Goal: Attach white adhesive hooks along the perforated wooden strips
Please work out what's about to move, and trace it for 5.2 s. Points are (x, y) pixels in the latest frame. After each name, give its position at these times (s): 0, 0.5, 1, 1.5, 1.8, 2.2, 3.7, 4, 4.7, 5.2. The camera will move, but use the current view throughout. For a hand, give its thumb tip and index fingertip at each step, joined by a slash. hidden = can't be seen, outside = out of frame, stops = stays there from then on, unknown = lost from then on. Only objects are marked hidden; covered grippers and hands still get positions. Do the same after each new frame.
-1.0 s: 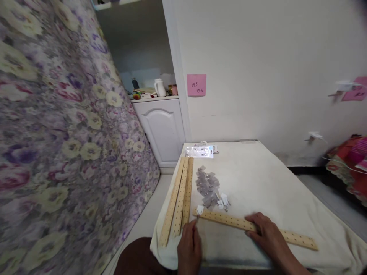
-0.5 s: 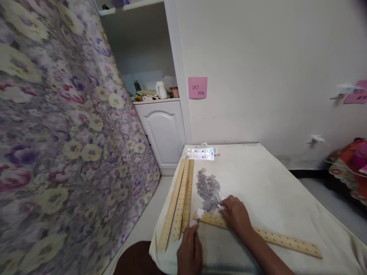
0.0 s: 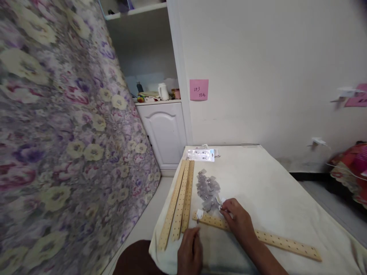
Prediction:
white adhesive hook: (221, 208) (220, 224) (220, 232) (220, 221) (217, 220) stops
left hand: (199, 238)/(201, 231) (220, 230)/(217, 222) (223, 234)/(219, 229) (216, 242)/(216, 233) (214, 241)/(217, 233) (213, 241)/(216, 230) (212, 234)/(215, 223) (213, 234)/(216, 225) (212, 234)/(216, 224) (211, 233)/(212, 225)
right hand: (224, 211)/(222, 211) (225, 230)/(219, 233) (227, 232)/(223, 226) (224, 217)/(221, 217) (222, 215)/(217, 216) (221, 215)/(217, 216) (221, 218)/(217, 216) (221, 220)/(217, 215) (221, 219)/(217, 215) (229, 216)/(224, 213)

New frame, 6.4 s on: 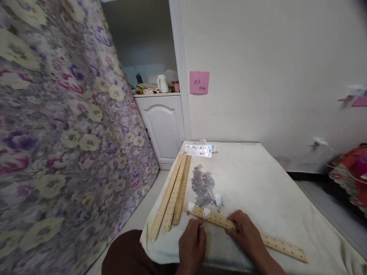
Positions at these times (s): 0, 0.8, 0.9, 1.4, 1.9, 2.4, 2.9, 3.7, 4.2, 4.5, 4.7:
white adhesive hook: (218, 202) (227, 200) (230, 199) (232, 207) (229, 220) (224, 218) stops
left hand: (202, 228)/(205, 227) (202, 228)/(205, 228) (202, 228)/(205, 228) (233, 225)/(228, 217) unknown
right hand: (231, 231)/(229, 225) (232, 200)/(231, 203) (233, 200)/(234, 203) (234, 208)/(235, 211) (232, 216)/(229, 216) (227, 214)/(226, 216) stops

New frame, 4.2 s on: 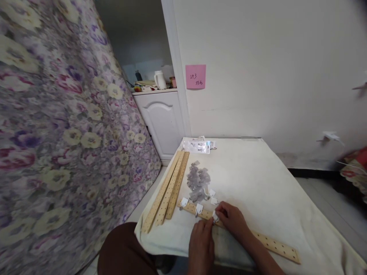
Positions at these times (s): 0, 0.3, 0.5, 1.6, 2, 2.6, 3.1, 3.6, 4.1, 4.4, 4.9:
white adhesive hook: (213, 200) (213, 200) (213, 200) (213, 200) (213, 200) (222, 196) (215, 205) (219, 216) (237, 227) stops
left hand: (208, 236)/(214, 219) (208, 236)/(214, 219) (208, 237)/(215, 219) (207, 236)/(213, 218) (208, 234)/(212, 218) (209, 234)/(212, 220) (214, 215)/(214, 212) (220, 221)/(220, 234) (233, 238)/(236, 245) (232, 247)/(238, 244) (232, 246)/(238, 231)
right hand: (219, 212)/(218, 215) (219, 212)/(218, 215) (219, 212)/(218, 215) (217, 216)/(216, 213) (224, 208)/(222, 208) (225, 205)/(224, 205) (219, 218)/(223, 216) (227, 226)/(232, 223) (238, 221)/(238, 221) (240, 219)/(239, 220) (240, 220)/(240, 220)

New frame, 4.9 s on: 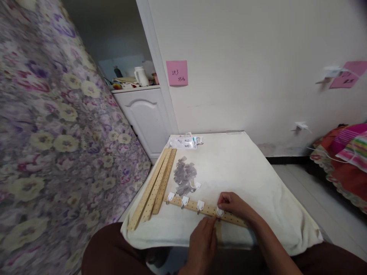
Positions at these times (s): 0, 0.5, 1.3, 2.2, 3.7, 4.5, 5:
right hand: (221, 207)/(221, 207) (220, 207)/(220, 207) (220, 207)/(220, 208) (221, 214)/(220, 209) (220, 215)/(219, 209) (221, 214)/(218, 207) (220, 209)/(219, 207)

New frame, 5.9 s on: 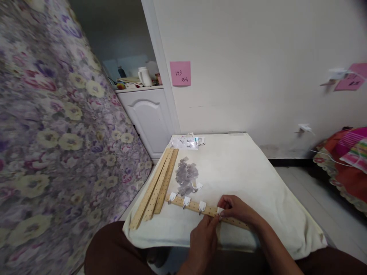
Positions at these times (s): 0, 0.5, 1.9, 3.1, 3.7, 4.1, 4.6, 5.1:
white adhesive hook: (200, 186) (200, 186) (206, 183) (242, 216) stops
left hand: (212, 233)/(220, 216) (212, 234)/(221, 216) (205, 188)/(206, 190) (241, 255)/(249, 254) (240, 246)/(245, 249) (235, 245)/(240, 236) (235, 244)/(240, 229) (234, 238)/(241, 223)
right hand: (222, 216)/(220, 210) (222, 216)/(220, 210) (225, 192)/(224, 191) (242, 210)/(244, 213) (242, 211)/(244, 214) stops

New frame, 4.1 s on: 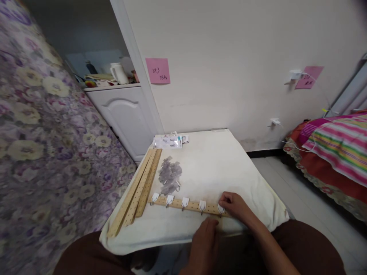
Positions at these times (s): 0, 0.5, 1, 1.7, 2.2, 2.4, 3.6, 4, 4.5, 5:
small pale hook piece: (178, 183) (178, 183) (178, 183) (178, 183) (178, 183) (178, 183) (178, 183) (178, 183) (178, 183) (199, 181)
left hand: (215, 235)/(220, 226) (215, 234)/(220, 220) (215, 229)/(220, 214) (215, 227)/(221, 211) (215, 226)/(221, 211) (216, 225)/(221, 211) (210, 225)/(215, 214) (166, 188)/(169, 187) (178, 183)/(180, 186) (195, 183)/(198, 185)
right hand: (222, 203)/(223, 206) (221, 203)/(223, 206) (222, 204)/(223, 207) (222, 204)/(222, 207) (221, 208)/(221, 208) (221, 208)/(221, 208) (233, 188)/(231, 189) (231, 189)/(229, 190) (230, 189)/(229, 190) (223, 190)/(222, 190)

